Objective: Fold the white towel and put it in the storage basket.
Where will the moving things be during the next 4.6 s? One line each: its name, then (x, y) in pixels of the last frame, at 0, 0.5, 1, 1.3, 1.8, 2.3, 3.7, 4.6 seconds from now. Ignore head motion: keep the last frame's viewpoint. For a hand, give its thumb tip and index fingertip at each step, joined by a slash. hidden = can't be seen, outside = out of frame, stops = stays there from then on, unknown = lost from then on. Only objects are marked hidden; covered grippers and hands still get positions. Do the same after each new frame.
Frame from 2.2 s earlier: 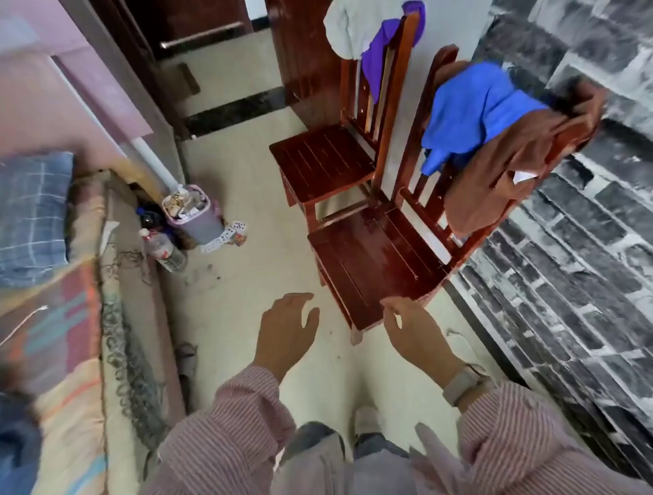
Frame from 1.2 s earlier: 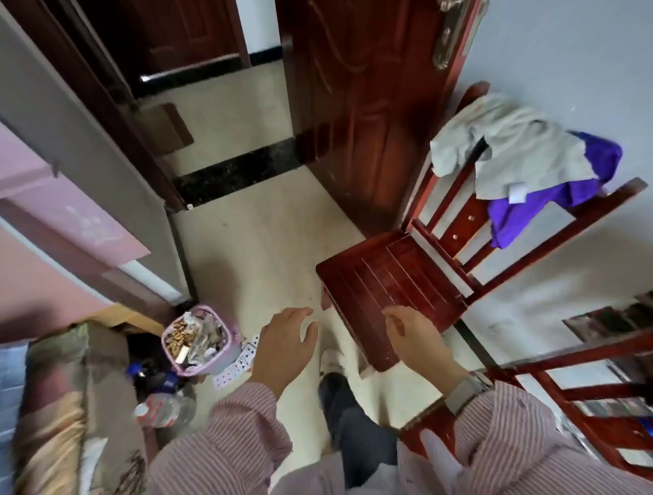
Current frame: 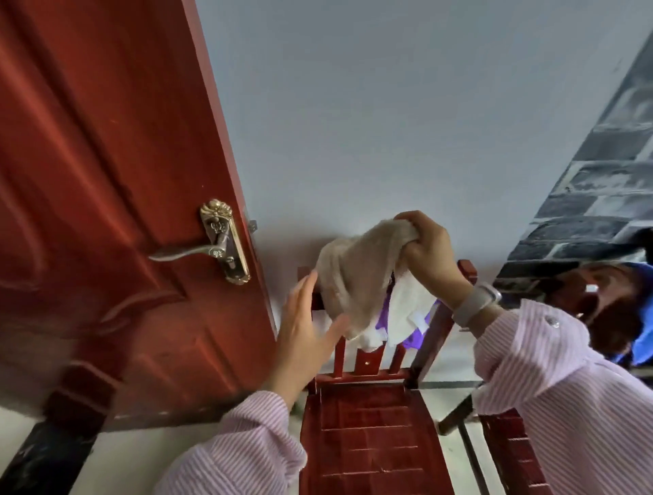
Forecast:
white towel: (369, 281) (469, 368) (492, 446) (484, 446) (469, 437) (464, 425) (462, 458) (437, 388)
left hand: (352, 314)/(318, 267) (480, 325)/(473, 332) (483, 419)/(495, 396) (483, 461)/(465, 422) (391, 408)/(398, 410) (389, 398)/(388, 380) (400, 436)/(396, 417) (368, 384)/(369, 366)
right hand: (405, 240)/(388, 224) (546, 327)/(534, 313) (525, 375)/(505, 369) (551, 378)/(539, 368) (592, 405)/(582, 390) (597, 405)/(578, 392) (575, 425)/(564, 413) (547, 377)/(527, 364)

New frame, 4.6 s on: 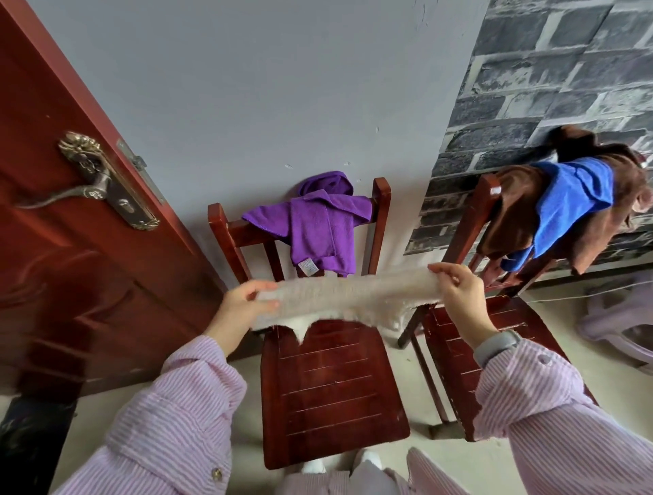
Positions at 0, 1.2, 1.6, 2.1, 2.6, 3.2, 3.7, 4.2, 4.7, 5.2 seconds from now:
white towel: (347, 299) (361, 397) (357, 397) (318, 310) (329, 387) (332, 391) (331, 391) (326, 385) (329, 397) (330, 396)
left hand: (280, 305)/(281, 289) (280, 419)/(286, 400) (263, 354)/(271, 355) (236, 347)/(242, 343) (280, 454)/(284, 455) (290, 382)/(292, 380) (289, 348)/(288, 343) (297, 398)/(296, 404) (278, 358)/(279, 359) (279, 356)/(278, 356)
right hand: (442, 274)/(428, 266) (456, 405)/(443, 404) (426, 324)/(417, 324) (403, 314)/(402, 309) (398, 439)/(395, 439) (373, 371)/(368, 366) (364, 340)/(366, 334) (371, 390)/(369, 390) (366, 339)/(365, 340) (369, 339)/(369, 340)

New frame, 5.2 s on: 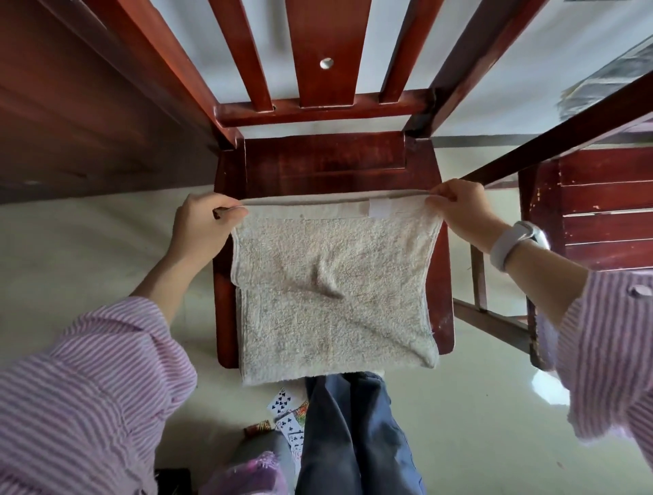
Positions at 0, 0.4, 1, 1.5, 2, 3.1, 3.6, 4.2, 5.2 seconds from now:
white towel: (335, 286) (349, 311) (404, 284) (359, 226) (354, 180) (340, 271) (341, 263) (342, 259) (333, 261)
left hand: (242, 205)/(241, 202) (218, 246)/(212, 235) (120, 298)/(128, 276) outside (76, 267)/(101, 255) (231, 253)/(240, 246) (243, 211)/(249, 206) (246, 197)/(236, 197) (298, 214)/(300, 210)
right hand: (428, 196)/(426, 196) (508, 218)/(505, 213) outside outside outside/(640, 203) (446, 251)/(449, 251) (433, 211)/(430, 209) (429, 207)/(435, 202) (345, 208)/(347, 207)

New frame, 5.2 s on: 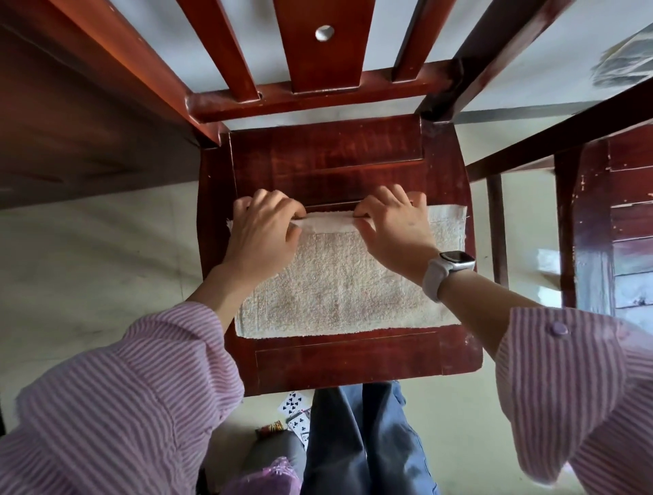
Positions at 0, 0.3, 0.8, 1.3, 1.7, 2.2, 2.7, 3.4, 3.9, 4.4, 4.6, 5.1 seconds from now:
white towel: (342, 272) (346, 271) (347, 270) (347, 270) (345, 265) (352, 272) (306, 271) (287, 277) (281, 282) (279, 275) (279, 275) (286, 277)
left hand: (298, 221)/(300, 215) (310, 208)/(309, 211) (264, 206)/(256, 184) (319, 274)/(309, 233) (337, 291)/(326, 250) (328, 277)/(327, 259) (288, 263)/(292, 275) (251, 296)/(249, 292) (227, 295)/(229, 306) (224, 300)/(224, 288) (253, 272)/(244, 236) (251, 223)/(257, 205)
right hand: (354, 211)/(355, 210) (359, 203)/(361, 205) (395, 242)/(383, 208) (439, 268)/(445, 234) (444, 253)/(446, 274) (455, 255)/(449, 250) (381, 261)/(359, 246) (242, 225)/(243, 220) (225, 218)/(233, 205) (272, 272)/(258, 242) (275, 274)/(262, 242) (311, 305)/(341, 299)

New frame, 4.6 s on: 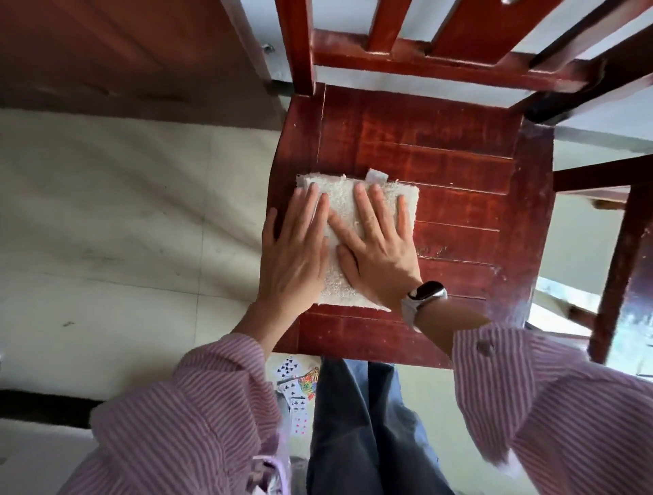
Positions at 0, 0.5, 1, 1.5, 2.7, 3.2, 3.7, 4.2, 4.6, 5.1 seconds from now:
white towel: (347, 242) (353, 246) (398, 232) (479, 285) outside outside outside outside outside outside
left hand: (322, 234)/(319, 195) (332, 184)/(337, 167) (351, 198)/(337, 194) (441, 247)/(432, 223) outside outside outside outside outside outside
right hand: (340, 240)/(333, 206) (372, 279)/(395, 280) (444, 234)/(437, 253) (560, 282)/(559, 276) outside outside outside outside outside outside

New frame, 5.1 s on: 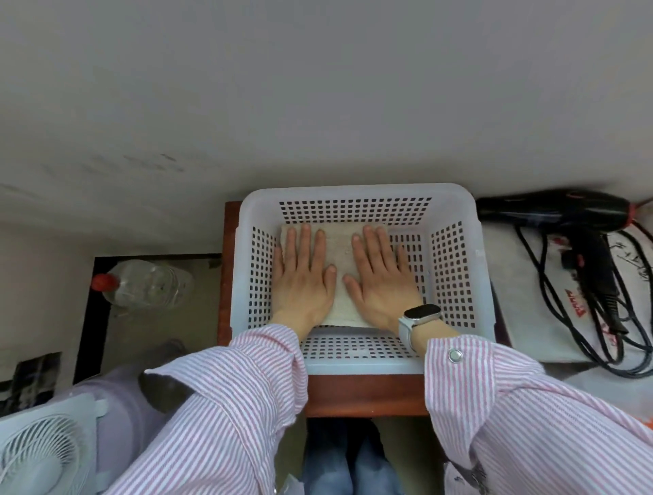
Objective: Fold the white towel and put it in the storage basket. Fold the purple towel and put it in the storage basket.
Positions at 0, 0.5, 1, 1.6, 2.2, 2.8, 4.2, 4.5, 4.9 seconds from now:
left hand: (330, 263)/(316, 228) (236, 367)/(229, 335) outside unknown
right hand: (348, 273)/(359, 233) (317, 344)/(303, 314) outside unknown

